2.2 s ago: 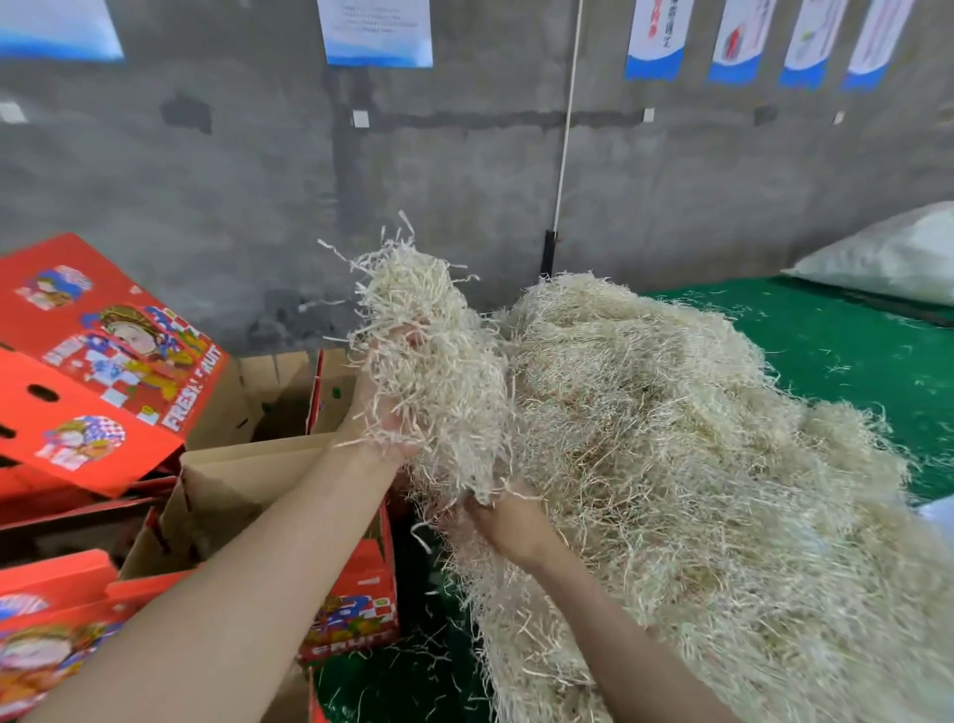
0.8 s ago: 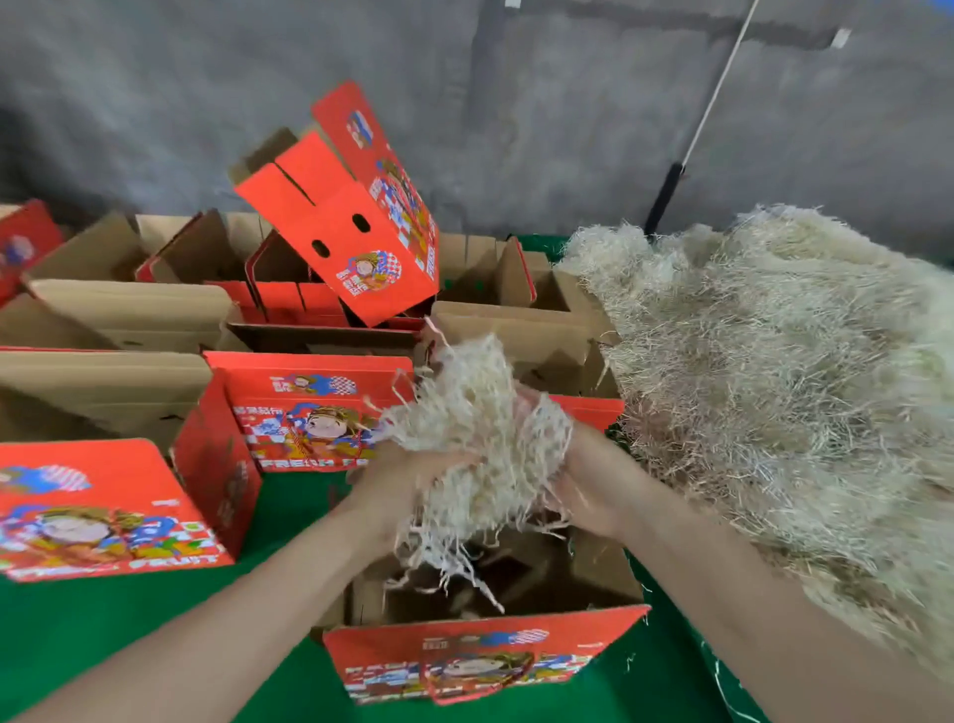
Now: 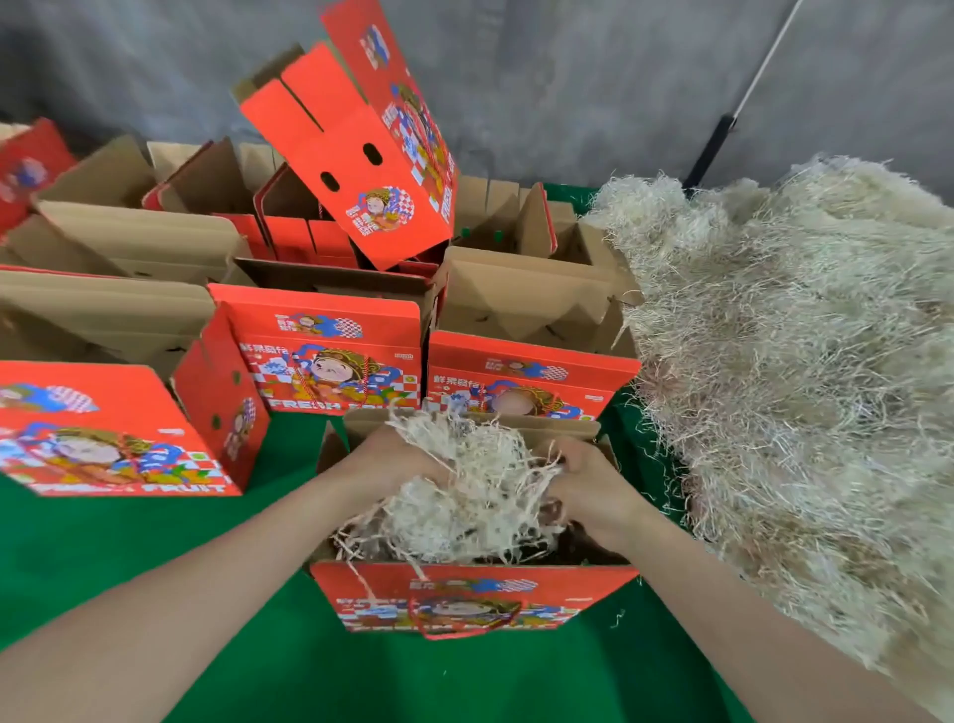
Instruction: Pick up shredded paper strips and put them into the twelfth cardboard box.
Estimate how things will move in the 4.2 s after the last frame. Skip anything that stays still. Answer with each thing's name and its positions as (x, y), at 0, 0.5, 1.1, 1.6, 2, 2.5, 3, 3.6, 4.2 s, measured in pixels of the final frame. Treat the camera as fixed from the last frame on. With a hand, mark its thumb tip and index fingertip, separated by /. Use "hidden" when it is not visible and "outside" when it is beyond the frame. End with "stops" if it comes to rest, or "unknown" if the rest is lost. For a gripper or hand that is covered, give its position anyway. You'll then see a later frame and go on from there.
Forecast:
bunch of shredded paper strips: (465, 492) (455, 495) (454, 495) (477, 483) (465, 488) (466, 484) (482, 479) (474, 486) (492, 497)
left hand: (457, 485)/(448, 462) (465, 467)/(467, 441) (432, 461)/(434, 454) (425, 478)/(407, 454) (438, 475)/(432, 466) (460, 495)/(449, 461) (471, 492)/(453, 472) (432, 484)/(423, 468) (470, 523)/(468, 486)
right hand: (528, 499)/(519, 460) (485, 481)/(489, 462) (551, 486)/(547, 453) (525, 472)/(554, 422) (532, 483)/(552, 428) (482, 490)/(488, 473) (511, 456)/(523, 421) (525, 476)/(522, 444) (488, 472)/(490, 450)

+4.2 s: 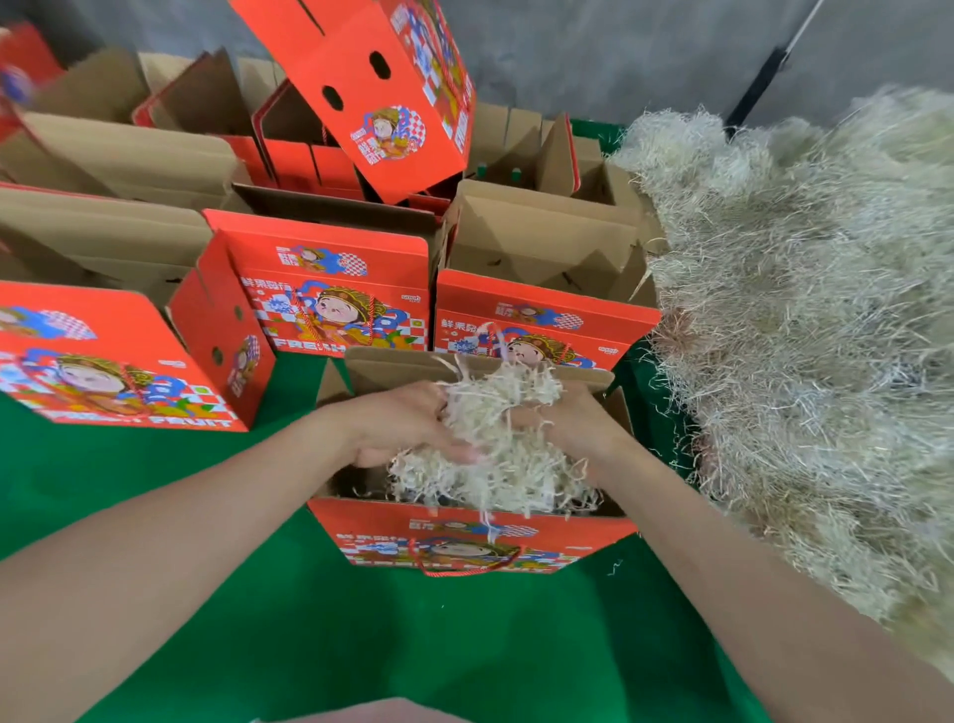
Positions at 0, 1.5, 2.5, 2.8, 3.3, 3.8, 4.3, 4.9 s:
bunch of shredded paper strips: (495, 444) (471, 438) (469, 440) (479, 438) (484, 433) (474, 467) (460, 500) (449, 513)
left hand: (471, 469)/(471, 431) (463, 422)/(442, 396) (420, 429)/(453, 394) (384, 399)/(407, 372) (473, 454)/(451, 412) (435, 473)/(414, 459) (421, 480)/(406, 466) (412, 491)/(411, 491)
right hand: (493, 418)/(495, 397) (467, 418)/(489, 393) (456, 427)/(462, 403) (518, 415)/(520, 409) (497, 415)/(503, 405) (537, 466)/(537, 456) (502, 474)/(512, 472) (465, 495)/(444, 483)

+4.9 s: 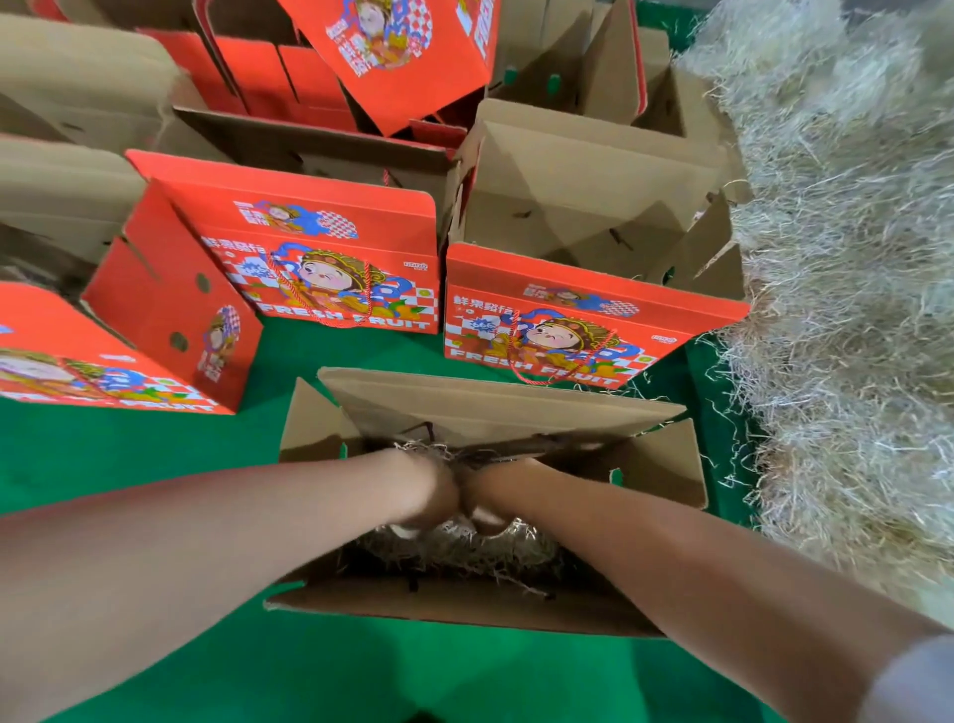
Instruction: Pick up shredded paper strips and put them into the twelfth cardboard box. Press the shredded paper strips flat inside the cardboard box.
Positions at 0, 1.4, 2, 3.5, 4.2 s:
bunch of shredded paper strips: (462, 534) (469, 515) (478, 519) (490, 525) (471, 529)
left hand: (419, 512)/(418, 506) (392, 549)/(440, 537) (426, 525)/(448, 521) (436, 538)/(494, 531) (442, 503)/(438, 509)
right hand: (481, 513)/(457, 490) (547, 560)/(489, 545) (546, 556)/(530, 537) (558, 515)/(546, 510) (533, 530)/(515, 520)

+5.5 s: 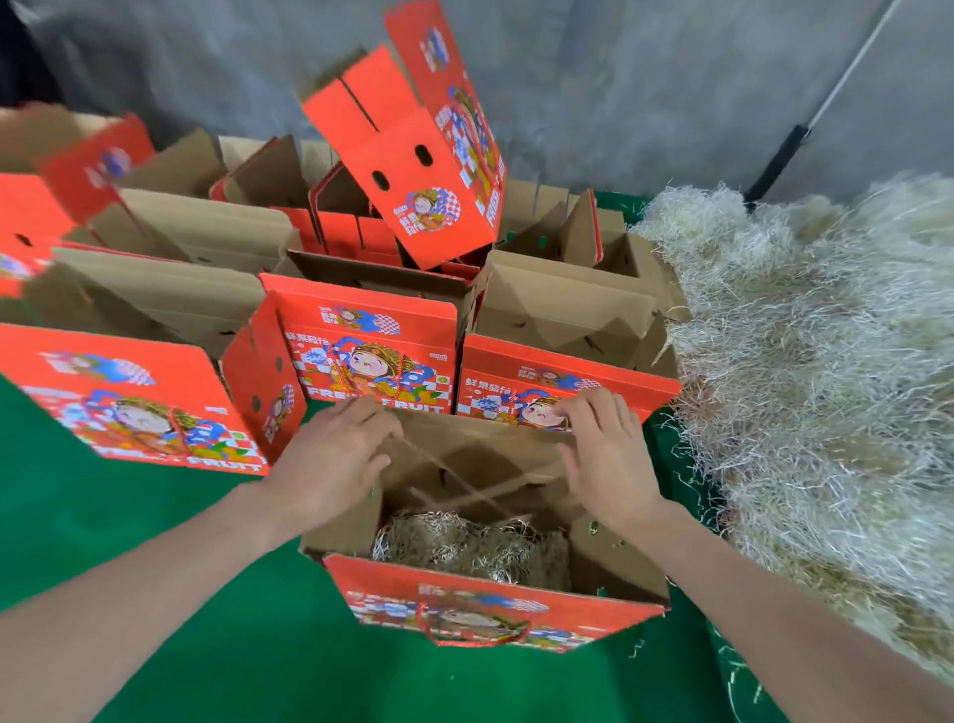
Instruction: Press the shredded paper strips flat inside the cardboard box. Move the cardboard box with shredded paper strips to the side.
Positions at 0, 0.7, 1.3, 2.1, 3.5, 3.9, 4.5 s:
bunch of shredded paper strips: (471, 549) (441, 492) (498, 332) (609, 18) hidden hidden hidden
red cardboard fruit box: (484, 540) (436, 493) (502, 256) (619, 105) (564, 165) stops
left hand: (383, 465)/(396, 434) (347, 466)/(351, 433) (406, 18)/outside (558, 9)/outside (401, 243)/(417, 232) (248, 244)/(272, 252) outside
right hand: (573, 448)/(562, 416) (550, 440)/(549, 430) (737, 237)/(727, 243) (742, 50)/(731, 78) (488, 229)/(483, 229) (236, 210)/(253, 234) outside

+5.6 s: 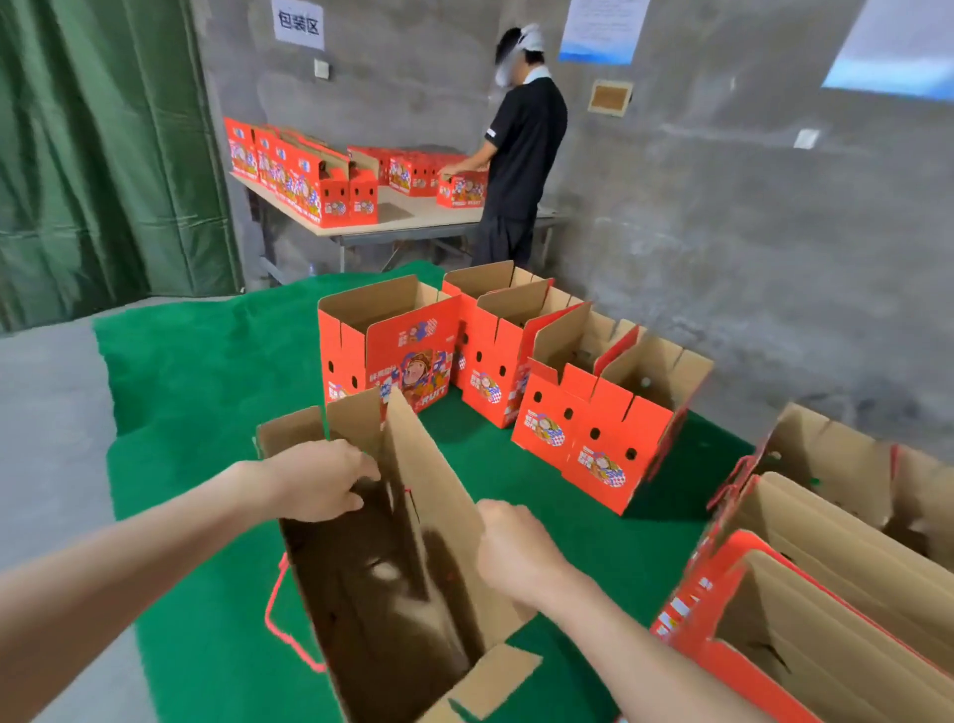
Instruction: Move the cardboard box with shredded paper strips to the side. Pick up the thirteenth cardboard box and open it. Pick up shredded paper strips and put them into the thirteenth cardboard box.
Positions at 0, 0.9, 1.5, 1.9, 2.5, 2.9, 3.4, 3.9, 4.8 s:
red cardboard fruit box: (391, 566) outside outside outside outside stops

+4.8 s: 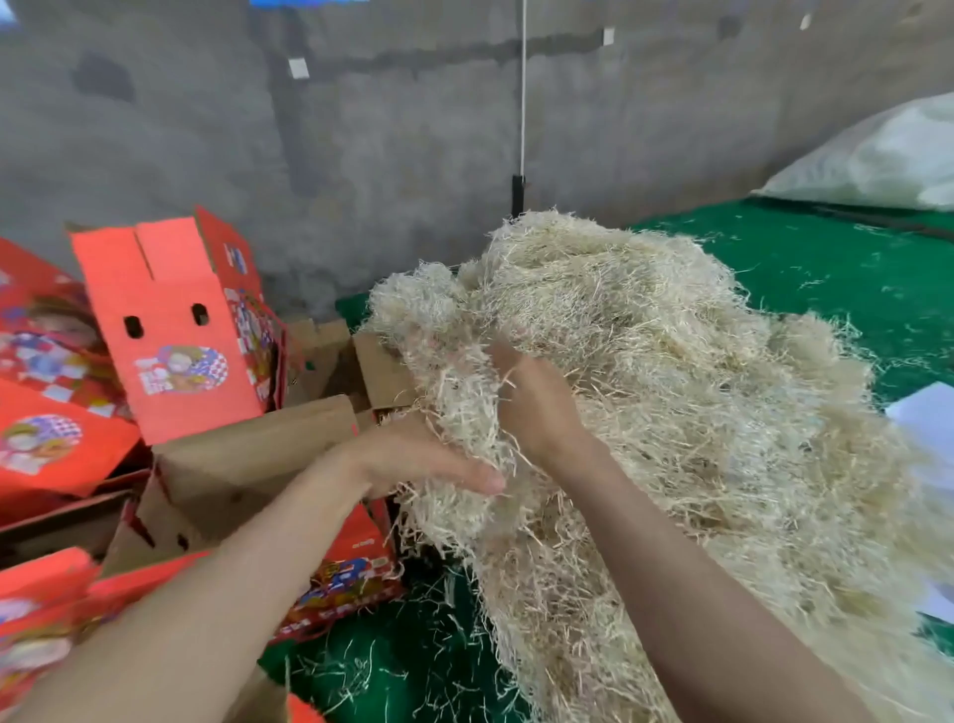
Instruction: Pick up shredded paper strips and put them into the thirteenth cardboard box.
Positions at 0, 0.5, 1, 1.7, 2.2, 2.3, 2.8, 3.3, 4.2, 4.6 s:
bunch of shredded paper strips: (455, 432) (392, 401) (351, 349) (378, 299) (283, 224) (254, 224) outside outside (287, 287) (286, 269)
left hand: (512, 482)/(473, 425) (371, 350)/(390, 357) (316, 290)/(332, 290) (416, 270)/(410, 273) (295, 179)/(304, 186) (266, 180)/(280, 183) outside/(2, 331) outside/(93, 417) (286, 247)/(336, 247) (290, 230)/(312, 232)
right hand: (512, 391)/(484, 354) (455, 464)/(472, 438) (443, 457)/(470, 348) (499, 447)/(502, 432) (450, 453)/(488, 355) (374, 393)/(460, 257) (144, 276)/(91, 249) (143, 359)/(99, 325) (515, 382)/(503, 390) (547, 384)/(562, 329)

